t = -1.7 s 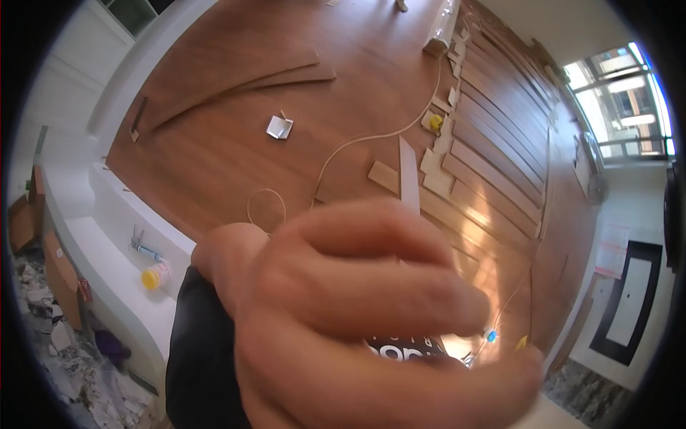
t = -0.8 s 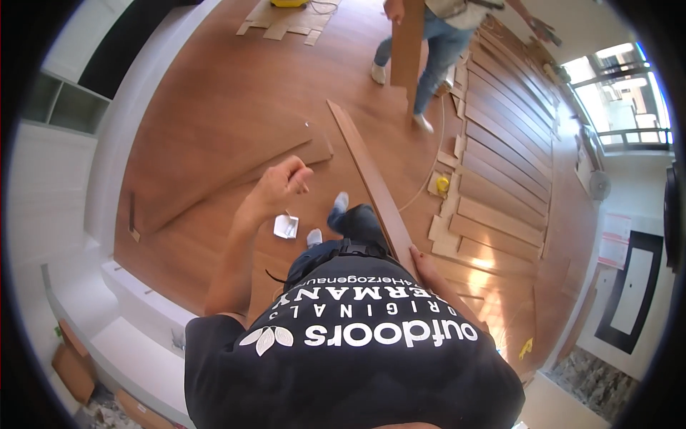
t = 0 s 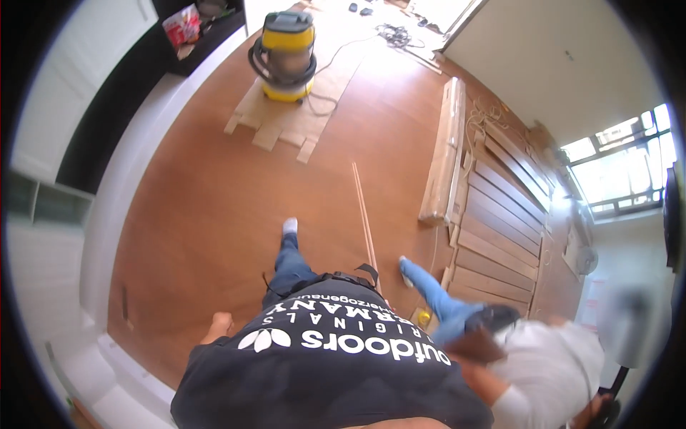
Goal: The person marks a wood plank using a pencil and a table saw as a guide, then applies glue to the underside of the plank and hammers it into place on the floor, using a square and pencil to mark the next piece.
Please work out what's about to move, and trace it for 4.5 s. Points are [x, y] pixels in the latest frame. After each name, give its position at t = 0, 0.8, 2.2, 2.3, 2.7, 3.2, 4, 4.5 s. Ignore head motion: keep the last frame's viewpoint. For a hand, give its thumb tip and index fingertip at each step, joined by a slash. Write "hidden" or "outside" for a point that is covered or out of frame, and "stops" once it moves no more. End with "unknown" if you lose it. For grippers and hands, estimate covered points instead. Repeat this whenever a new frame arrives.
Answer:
long brown wood plank: [367, 231] [427, 107] [430, 8] [429, 7] outside outside outside outside
left hand: [231, 316]/[234, 319] outside outside outside outside outside outside outside
right hand: [387, 296]/[385, 305] [435, 131]/[430, 146] [434, 14]/[428, 16] [434, 10]/[429, 14] outside outside outside outside

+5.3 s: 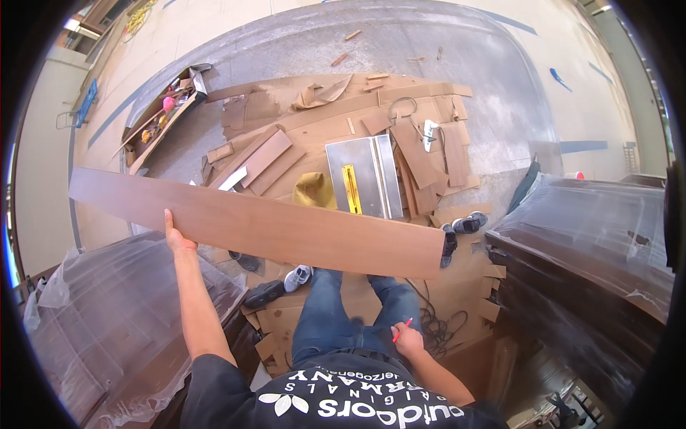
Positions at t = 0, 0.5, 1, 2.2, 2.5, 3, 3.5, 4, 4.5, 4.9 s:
long brown wood plank: [257, 226] [273, 215] [297, 168] [289, 164] [287, 159] [303, 161] [300, 160] stops
red carpenter pencil: [402, 330] [431, 289] hidden [386, 134] [395, 134] [376, 155] [372, 156] stops
small metal table saw: [363, 178] [363, 178] [366, 200] [369, 187] stops
left hand: [167, 210]/[177, 204] [166, 197]/[172, 194] [210, 175]/[213, 172] [213, 167]/[216, 165] [211, 169]/[214, 168] [228, 167]/[231, 164] [223, 163]/[225, 161] [223, 164]/[225, 162] [221, 165]/[223, 163] [216, 166]/[219, 164]
right hand: [393, 331]/[397, 329] [422, 284]/[423, 287] [386, 147]/[383, 148] [378, 140]/[385, 138] [387, 128]/[388, 126] [372, 153]/[371, 146] [368, 152]/[366, 147] stops

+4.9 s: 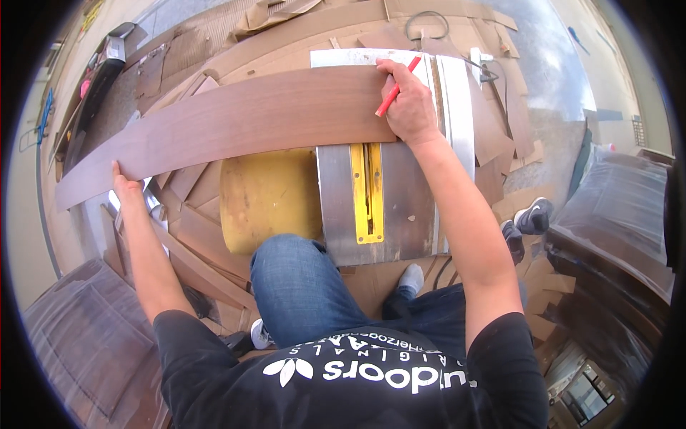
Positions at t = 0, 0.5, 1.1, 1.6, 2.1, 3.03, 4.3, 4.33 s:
long brown wood plank: [227, 120] [230, 121] [240, 121] [232, 129] [229, 139] [231, 163] [226, 185] [226, 185]
red carpenter pencil: [398, 87] [401, 87] [405, 93] [401, 100] [402, 110] [404, 137] [401, 161] [401, 160]
left hand: [114, 159]/[121, 154] [118, 159]/[125, 153] [127, 158]/[135, 152] [119, 164]/[127, 157] [119, 171]/[128, 164] [122, 185]/[130, 179] [122, 208]/[131, 198] [122, 208]/[131, 198]
right hand: [389, 78]/[383, 70] [393, 85]/[382, 70] [397, 92]/[387, 79] [394, 92]/[388, 86] [392, 105]/[388, 96] [395, 131]/[390, 124] [392, 159]/[392, 155] [393, 159]/[393, 155]

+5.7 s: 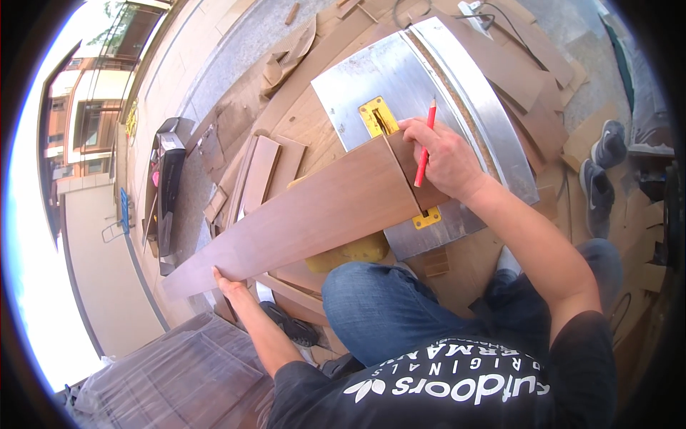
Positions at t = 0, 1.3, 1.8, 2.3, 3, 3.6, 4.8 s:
long brown wood plank: [295, 222] [302, 224] [301, 223] [320, 239] [294, 293] hidden outside
red carpenter pencil: [426, 145] [430, 143] [481, 85] [575, 173] [373, 27] hidden hidden
small wood offcut: [421, 177] [424, 173] [461, 121] [556, 188] [541, 201] [541, 201] hidden
left hand: [211, 266]/[220, 257] [217, 266]/[225, 257] [206, 268]/[214, 261] [209, 258]/[217, 252] [189, 283]/[205, 268] unknown
right hand: [418, 146]/[416, 141] [420, 145]/[416, 139] [462, 91]/[462, 71] [565, 163]/[564, 160] [342, 40]/[367, 30] unknown

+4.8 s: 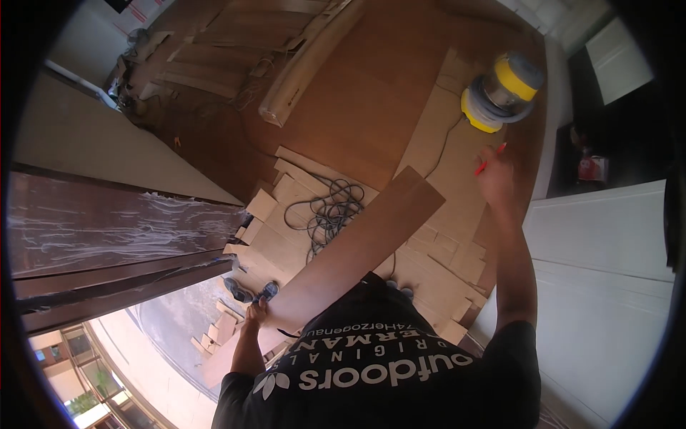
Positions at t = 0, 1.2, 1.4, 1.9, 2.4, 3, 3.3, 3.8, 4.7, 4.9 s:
long brown wood plank: [332, 266] [327, 16] outside outside outside outside outside outside outside outside
red carpenter pencil: [490, 159] [460, 38] [465, 27] outside outside outside outside outside outside outside
left hand: [257, 297]/[254, 307] [326, 46]/[329, 58] [336, 19]/[337, 28] outside outside outside outside outside outside outside
right hand: [469, 157]/[475, 155] [454, 38]/[455, 40] [456, 27]/[456, 28] [459, 14]/[459, 14] outside outside outside outside outside outside

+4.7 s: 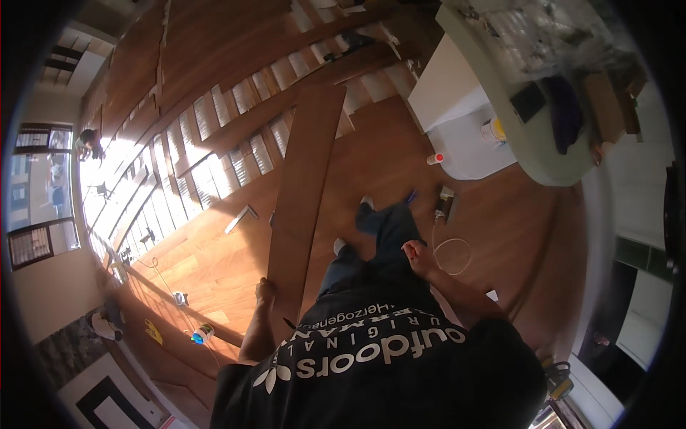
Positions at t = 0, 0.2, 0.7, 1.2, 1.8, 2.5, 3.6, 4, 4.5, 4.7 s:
long brown wood plank: [298, 209] [287, 186] [306, 135] [331, 113] [341, 106] [340, 107] [333, 107] [332, 107] [337, 106] [338, 103]
red carpenter pencil: [412, 250] [401, 237] [401, 205] [401, 184] [405, 190] [409, 186] [366, 120] [370, 118] [377, 122] [379, 122]
left hand: [258, 281]/[260, 284] [244, 241]/[246, 244] [272, 135]/[271, 146] [311, 109]/[309, 110] [324, 100]/[322, 101] [328, 96]/[324, 102] [322, 123]/[325, 105] [318, 125]/[323, 109] stops
right hand: [397, 250]/[398, 250] [394, 233]/[394, 236] [401, 222]/[401, 229] [399, 178]/[408, 178] [405, 183]/[415, 185] [409, 178]/[418, 182] [365, 120]/[369, 116] [367, 121]/[367, 116] [374, 123]/[375, 118] [376, 122]/[377, 118]

